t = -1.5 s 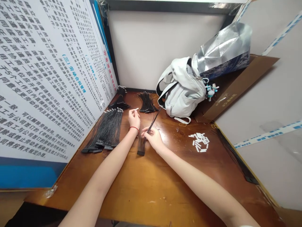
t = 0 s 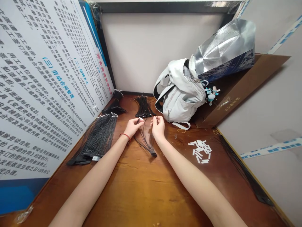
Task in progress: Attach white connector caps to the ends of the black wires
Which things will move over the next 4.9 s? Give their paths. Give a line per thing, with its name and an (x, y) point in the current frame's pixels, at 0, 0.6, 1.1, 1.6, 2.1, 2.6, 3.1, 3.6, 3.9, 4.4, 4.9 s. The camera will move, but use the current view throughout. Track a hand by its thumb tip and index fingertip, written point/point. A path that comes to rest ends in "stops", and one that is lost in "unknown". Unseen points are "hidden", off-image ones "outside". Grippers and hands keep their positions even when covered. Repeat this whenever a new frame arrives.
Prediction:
left hand: (145, 122)/(144, 123) (145, 125)/(143, 127) (147, 122)/(143, 123) (138, 116)/(138, 115) (140, 118)/(139, 115) stops
right hand: (154, 116)/(154, 118) (155, 116)/(155, 118) (147, 116)/(146, 116) (149, 116)/(149, 116) (140, 119)/(140, 119) stops

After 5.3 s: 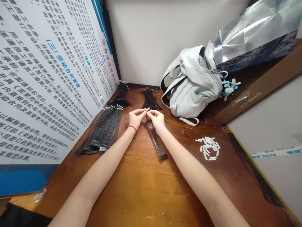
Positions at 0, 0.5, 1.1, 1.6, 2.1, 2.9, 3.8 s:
white connector cap: (147, 110) (149, 110) (148, 110) (140, 107) (139, 108) (140, 108) (142, 108)
left hand: (149, 111)/(146, 110) (150, 113)/(149, 111) (149, 112)/(147, 110) (141, 107)/(139, 107) (141, 107)/(139, 108) (141, 107)/(140, 108) (144, 109)/(142, 107)
right hand: (146, 112)/(147, 113) (147, 112)/(149, 113) (147, 112)/(149, 112) (155, 149)/(152, 144) (156, 151)/(154, 143) (151, 127)/(152, 129) (147, 110)/(147, 110)

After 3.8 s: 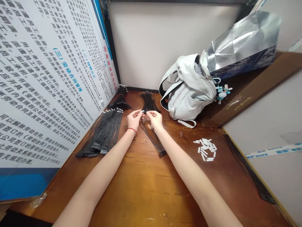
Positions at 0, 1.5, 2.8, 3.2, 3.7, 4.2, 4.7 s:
right hand: (147, 113)/(147, 113) (144, 114)/(143, 115) (145, 114)/(144, 116) (145, 114)/(144, 116) (145, 117)/(143, 116) (161, 152)/(156, 148) (162, 152)/(157, 146)

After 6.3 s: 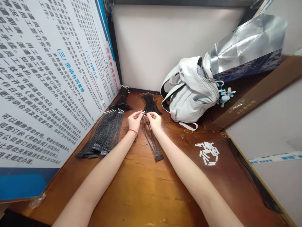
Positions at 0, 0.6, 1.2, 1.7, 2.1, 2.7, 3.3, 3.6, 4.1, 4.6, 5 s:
right hand: (147, 113)/(147, 114) (145, 114)/(144, 116) (145, 115)/(144, 116) (146, 114)/(145, 116) (146, 115)/(145, 116) (146, 117)/(144, 117) (159, 154)/(155, 152) (160, 154)/(155, 151) (153, 139)/(151, 140) (145, 120)/(144, 121) (147, 115)/(146, 116)

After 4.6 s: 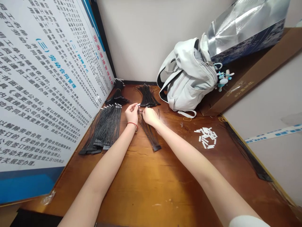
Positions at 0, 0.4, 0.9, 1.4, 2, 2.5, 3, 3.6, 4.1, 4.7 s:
white connector cap: (139, 105) (140, 105) (142, 105) (142, 104) (143, 104) (144, 105) (145, 106) (146, 107) (146, 106) (137, 105)
left hand: (138, 106)/(138, 104) (139, 106)/(139, 104) (141, 106)/(140, 103) (142, 105)/(141, 103) (143, 107)/(143, 104) (143, 107)/(144, 105) (144, 108)/(145, 106) (146, 109)/(146, 107) (146, 108)/(146, 106) (138, 103)/(136, 105)
right hand: (143, 112)/(143, 113) (145, 107)/(144, 108) (144, 108)/(144, 109) (144, 108)/(144, 110) (145, 108)/(145, 110) (145, 109)/(145, 110) (145, 108)/(145, 110) (147, 109)/(147, 110) (146, 109)/(146, 110) (154, 132)/(149, 131)

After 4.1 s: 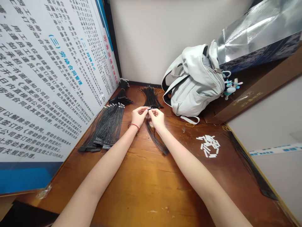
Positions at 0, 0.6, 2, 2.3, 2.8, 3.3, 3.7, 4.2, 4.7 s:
white connector cap: (149, 108) (141, 107) (140, 107) (140, 107) (140, 107) (143, 106) (144, 106) stops
left hand: (149, 110)/(149, 108) (142, 104)/(139, 106) (140, 106)/(138, 106) (140, 106)/(138, 106) (141, 106)/(139, 106) (143, 107)/(142, 105) (145, 107)/(143, 105) (145, 108)/(144, 105) (146, 109)/(146, 107)
right hand: (149, 111)/(148, 112) (155, 135)/(150, 134) (151, 121)/(149, 121) (145, 115)/(145, 116) (146, 111)/(145, 113) (146, 108)/(146, 109) stops

